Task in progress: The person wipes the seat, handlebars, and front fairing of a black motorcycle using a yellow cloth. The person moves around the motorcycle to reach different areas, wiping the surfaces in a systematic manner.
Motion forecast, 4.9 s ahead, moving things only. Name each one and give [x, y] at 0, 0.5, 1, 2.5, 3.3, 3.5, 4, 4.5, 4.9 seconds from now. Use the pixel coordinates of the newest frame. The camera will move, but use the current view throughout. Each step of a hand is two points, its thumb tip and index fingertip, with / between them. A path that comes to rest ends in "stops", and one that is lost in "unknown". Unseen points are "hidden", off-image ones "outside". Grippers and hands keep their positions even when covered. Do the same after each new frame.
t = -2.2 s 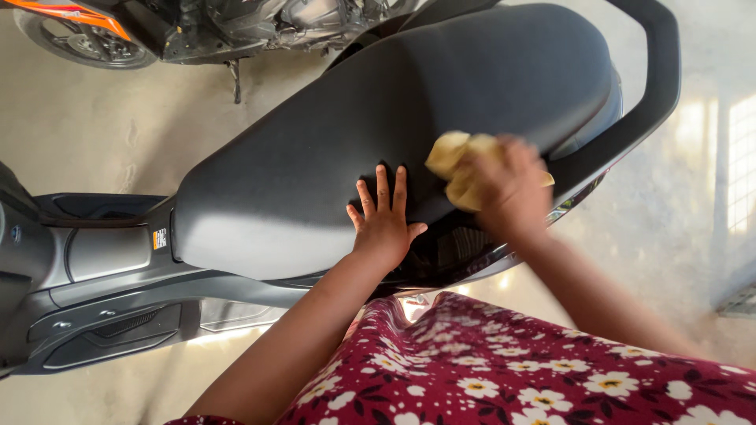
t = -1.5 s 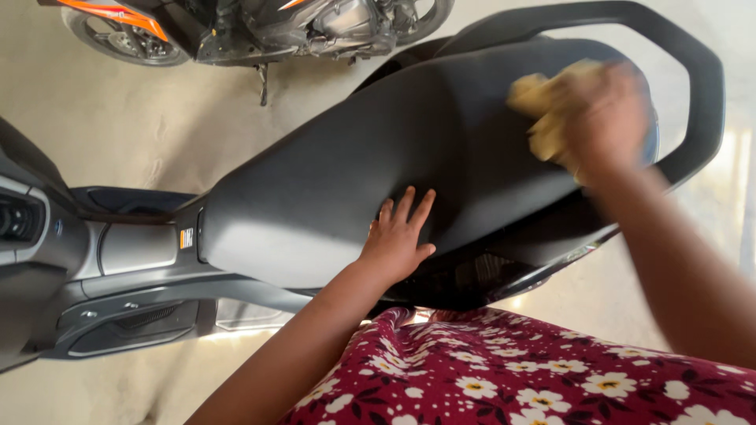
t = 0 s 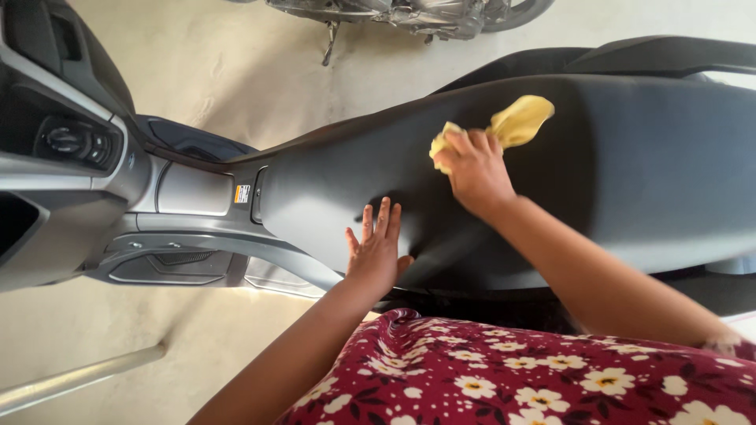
yellow cloth: [496, 128] [466, 248] [505, 235] outside outside [626, 333] outside [597, 354] [679, 339]
left hand: [412, 262]/[397, 205] [454, 263]/[428, 205] [440, 218]/[440, 218] [560, 321]/[559, 292] [515, 316]/[560, 288] [514, 316]/[560, 289] [515, 319]/[562, 289] [517, 323]/[561, 287] [520, 330]/[562, 288]
right hand: [449, 167]/[437, 161] [461, 238]/[452, 226] [572, 215]/[563, 213] outside [700, 293]/[719, 281] [549, 334]/[564, 317] outside [603, 379]/[613, 372] [672, 334]/[697, 330]

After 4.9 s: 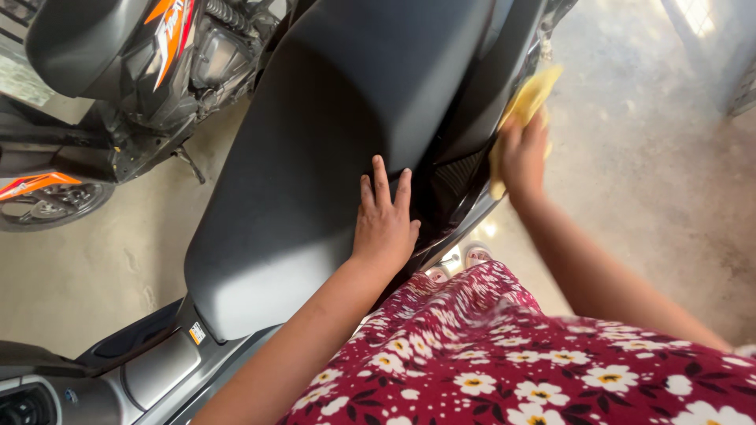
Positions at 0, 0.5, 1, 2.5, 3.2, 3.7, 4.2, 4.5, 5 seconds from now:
yellow cloth: [520, 118] [536, 80] [524, 129] [307, 198] [232, 362] outside outside outside outside
left hand: [416, 224]/[402, 169] [418, 224]/[402, 169] [418, 226]/[403, 170] [361, 338]/[324, 332] outside outside outside outside outside
right hand: [510, 120]/[524, 100] [545, 51]/[549, 33] [530, 97]/[543, 80] [286, 222]/[281, 214] [217, 361]/[191, 372] outside outside outside outside

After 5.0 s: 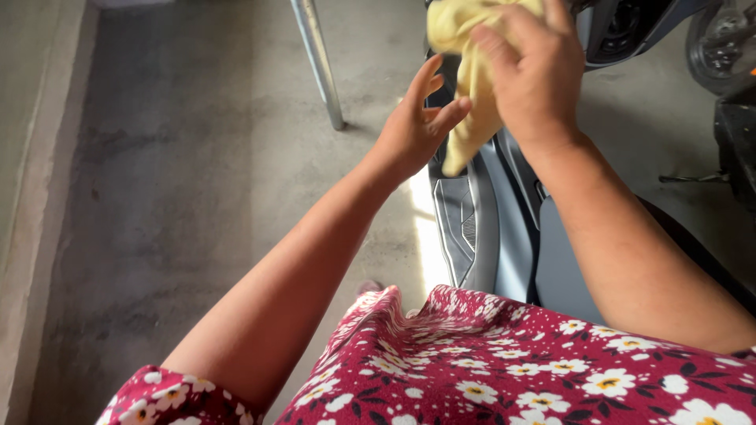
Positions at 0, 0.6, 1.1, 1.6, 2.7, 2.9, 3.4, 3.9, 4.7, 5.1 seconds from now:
yellow cloth: [472, 65] outside [356, 0] outside outside outside outside outside outside outside
left hand: [467, 109]/[436, 62] [395, 71]/[411, 58] [322, 16]/[348, 5] outside outside outside outside outside outside outside
right hand: [473, 31]/[492, 9] outside outside outside outside outside outside outside outside outside

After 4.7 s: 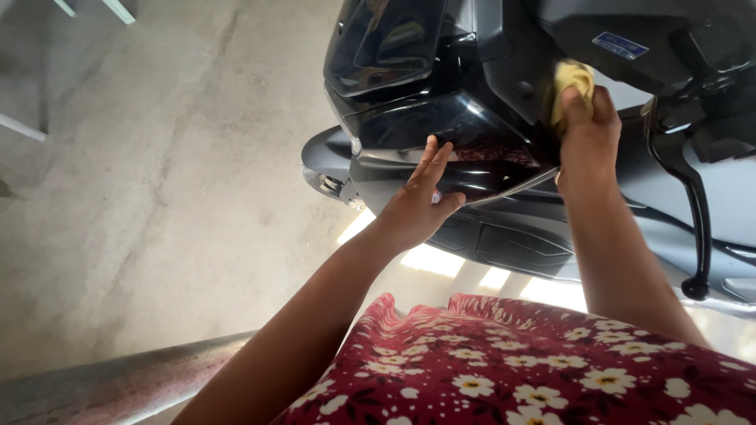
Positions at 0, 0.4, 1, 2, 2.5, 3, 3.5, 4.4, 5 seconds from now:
yellow cloth: [572, 90] [487, 52] [483, 68] [498, 63] [509, 43] [514, 105] [484, 106] [448, 123] [511, 96]
left hand: [466, 200]/[450, 142] [462, 206]/[447, 142] [460, 213]/[446, 144] [448, 184]/[429, 108] [478, 138]/[466, 82] [468, 105]/[461, 73] [506, 136]/[475, 89] [461, 164]/[452, 109] [495, 155]/[517, 96]
right hand: [569, 96]/[574, 94] [448, 112]/[470, 76] [445, 122]/[463, 72] [506, 92]/[513, 45] [505, 92]/[521, 59] [475, 177]/[478, 131] [510, 165]/[507, 113] [554, 98]/[543, 87] [538, 105]/[552, 84]

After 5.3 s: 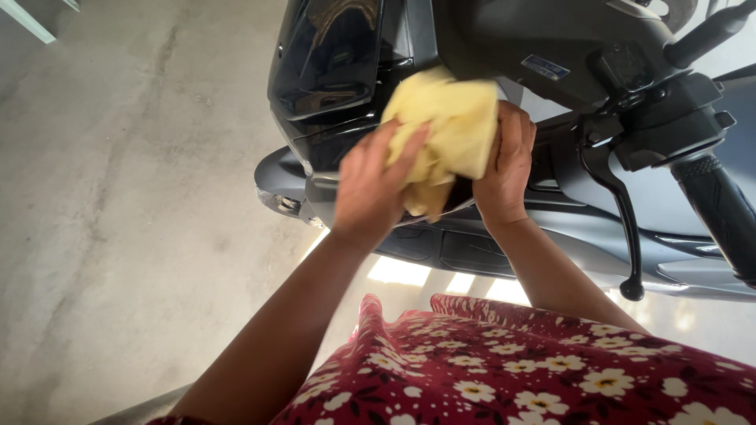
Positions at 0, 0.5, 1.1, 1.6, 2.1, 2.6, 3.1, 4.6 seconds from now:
yellow cloth: [441, 132] [281, 66] [297, 77] [312, 73] [332, 1] [281, 19] [227, 0] [252, 52]
left hand: [415, 189]/[422, 133] [298, 89]/[265, 66] [314, 89]/[310, 86] [308, 62]/[298, 40] [355, 9]/outside [298, 35]/[296, 10] outside [261, 58]/[284, 58]
right hand: [481, 126]/[487, 108] [495, 118]/[482, 105] [497, 119]/[485, 104] [500, 119]/[487, 104] [478, 108]/[471, 96] [368, 75]/[350, 73] [191, 67]/outside [246, 63]/[235, 45]

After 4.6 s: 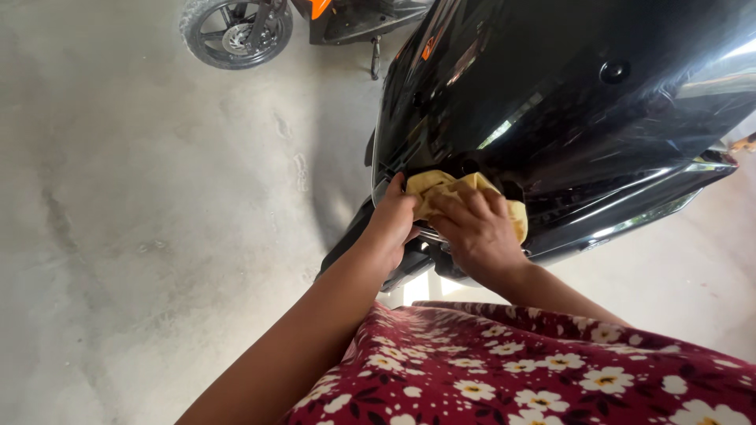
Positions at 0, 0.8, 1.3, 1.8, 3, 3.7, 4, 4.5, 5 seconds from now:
yellow cloth: [463, 201] [453, 164] [452, 129] [560, 84] [622, 117] [553, 195] [638, 114] [576, 56] [522, 94]
left hand: [417, 195]/[402, 177] [371, 169]/[389, 182] [381, 160]/[392, 185] [385, 156]/[380, 170] [424, 172]/[461, 119] [424, 174]/[463, 120] [424, 173]/[462, 120] [420, 170]/[453, 110] [414, 121]/[427, 63]
right hand: [458, 214]/[433, 204] [439, 178]/[416, 164] [430, 157]/[423, 126] [565, 80]/[567, 68] [613, 138]/[638, 116] [544, 206]/[584, 187] [583, 129]/[644, 94] [580, 78]/[621, 4] [466, 125]/[460, 85]

